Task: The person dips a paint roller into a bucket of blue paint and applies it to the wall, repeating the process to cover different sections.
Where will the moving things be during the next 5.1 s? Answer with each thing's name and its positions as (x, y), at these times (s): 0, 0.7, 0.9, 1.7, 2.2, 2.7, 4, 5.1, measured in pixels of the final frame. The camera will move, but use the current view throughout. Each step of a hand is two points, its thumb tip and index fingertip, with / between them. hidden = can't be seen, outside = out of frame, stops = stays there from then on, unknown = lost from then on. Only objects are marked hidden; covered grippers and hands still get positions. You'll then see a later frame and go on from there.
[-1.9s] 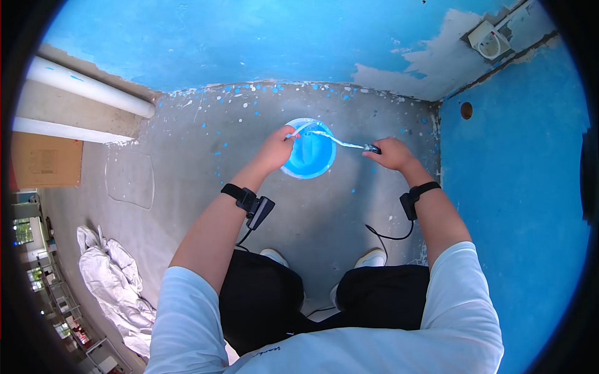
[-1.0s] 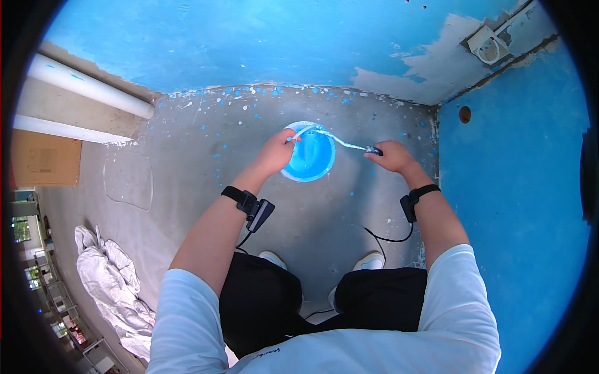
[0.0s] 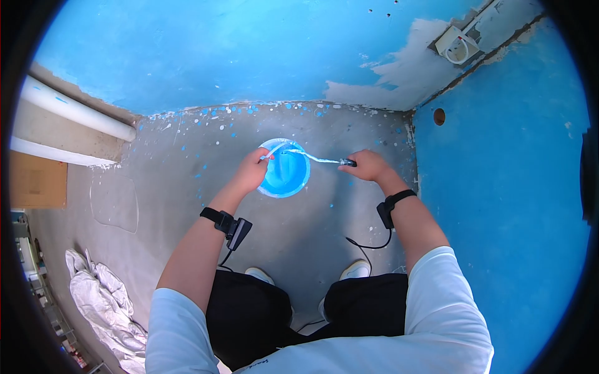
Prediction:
paint roller with black handle: (313, 158) (312, 158) (313, 157) (314, 158) (347, 137) (344, 91) (397, 108) (409, 106)
right hand: (343, 168)/(353, 166) (343, 169)/(353, 167) (343, 169)/(353, 167) (344, 170)/(353, 167) (372, 162)/(384, 163) (371, 117)/(381, 119) (414, 131)/(422, 134) (418, 137)/(424, 143)

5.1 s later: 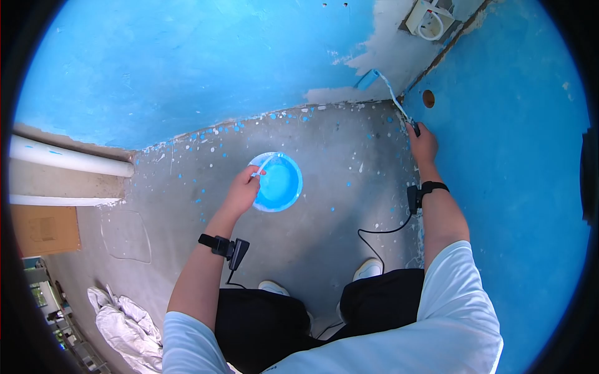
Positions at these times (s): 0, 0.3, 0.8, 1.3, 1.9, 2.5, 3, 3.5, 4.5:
paint roller with black handle: (392, 94) (362, 77) (371, 82) (362, 79) (379, 80) (377, 84) (380, 91) (376, 87) (343, 71)
right hand: (408, 125)/(416, 130) (384, 103)/(392, 108) (389, 115)/(395, 120) (379, 110)/(387, 115) (390, 116)/(394, 123) (391, 119)/(396, 127) (396, 123)/(405, 130) (391, 118)/(400, 123) (369, 103)/(380, 109)

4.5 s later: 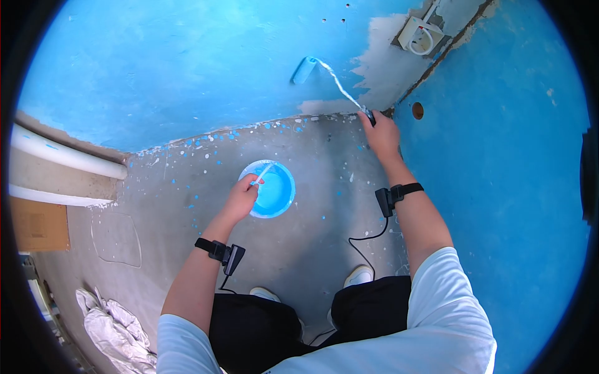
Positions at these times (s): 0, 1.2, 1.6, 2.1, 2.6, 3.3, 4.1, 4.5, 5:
paint roller with black handle: (338, 84) (383, 91) (378, 100) (394, 53) (392, 60) (394, 64) (355, 54) (379, 54) (365, 73)
right hand: (361, 115)/(372, 120) (381, 124)/(378, 141) (377, 131)/(374, 148) (387, 92)/(379, 108) (382, 94)/(371, 110) (385, 99)/(376, 114) (370, 99)/(370, 99) (385, 93)/(380, 96) (362, 111)/(360, 116)

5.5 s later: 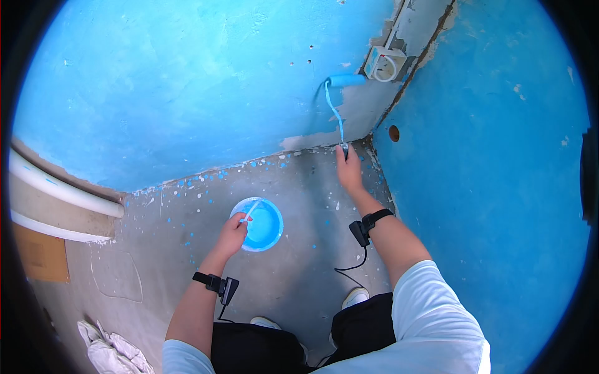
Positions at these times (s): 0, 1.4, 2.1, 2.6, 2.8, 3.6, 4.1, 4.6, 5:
paint roller with black handle: (335, 110) (333, 118) (337, 108) (334, 102) (333, 92) (332, 122) (331, 147) (297, 153) (353, 144)
right hand: (338, 147)/(341, 150) (339, 151)/(343, 155) (343, 144)/(344, 152) (341, 140)/(345, 144) (339, 132)/(343, 136) (347, 157)/(353, 155) (351, 173)/(356, 168) (322, 169)/(328, 165) (367, 169)/(372, 166)

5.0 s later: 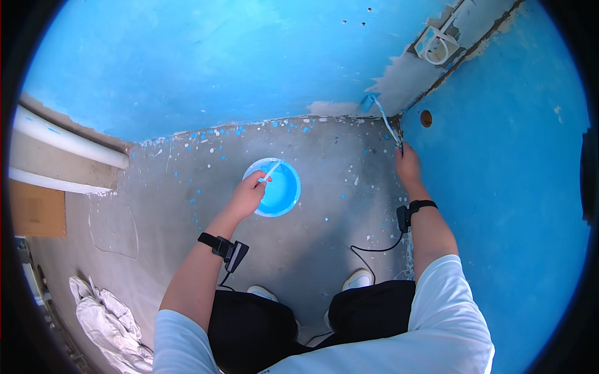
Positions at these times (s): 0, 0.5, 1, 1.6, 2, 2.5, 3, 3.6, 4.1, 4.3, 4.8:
paint roller with black handle: (386, 120) (315, 108) (377, 118) (325, 118) (361, 119) (321, 117) (374, 126) (311, 175) (288, 185) (293, 184) (302, 174)
left hand: (264, 184)/(269, 182) (263, 186)/(269, 184) (264, 185)/(269, 183) (264, 185)/(270, 183) (265, 183)/(270, 181) (265, 184)/(270, 182) (262, 183)/(268, 182) (251, 180)/(256, 178) stops
right hand: (396, 148)/(401, 146) (341, 130)/(349, 127) (393, 143)/(398, 141) (347, 137)/(353, 134) (378, 143)/(384, 141) (342, 136)/(348, 134) (384, 151)/(391, 152) (337, 183)/(348, 188) (311, 191)/(321, 196) (320, 185)/(331, 189) (332, 184)/(340, 178)

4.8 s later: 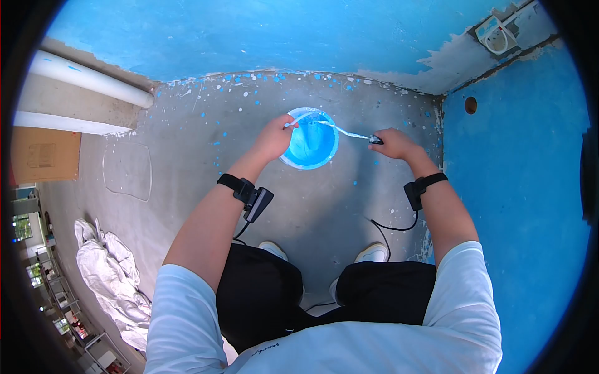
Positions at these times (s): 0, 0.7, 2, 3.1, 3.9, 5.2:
paint roller with black handle: (341, 130) (341, 130) (344, 129) (363, 116) (388, 82) (420, 94)
right hand: (370, 147)/(379, 143) (374, 144)/(381, 142) (376, 143)/(385, 142) (390, 136)/(398, 137) (408, 106)/(415, 108) (432, 124)/(438, 128)

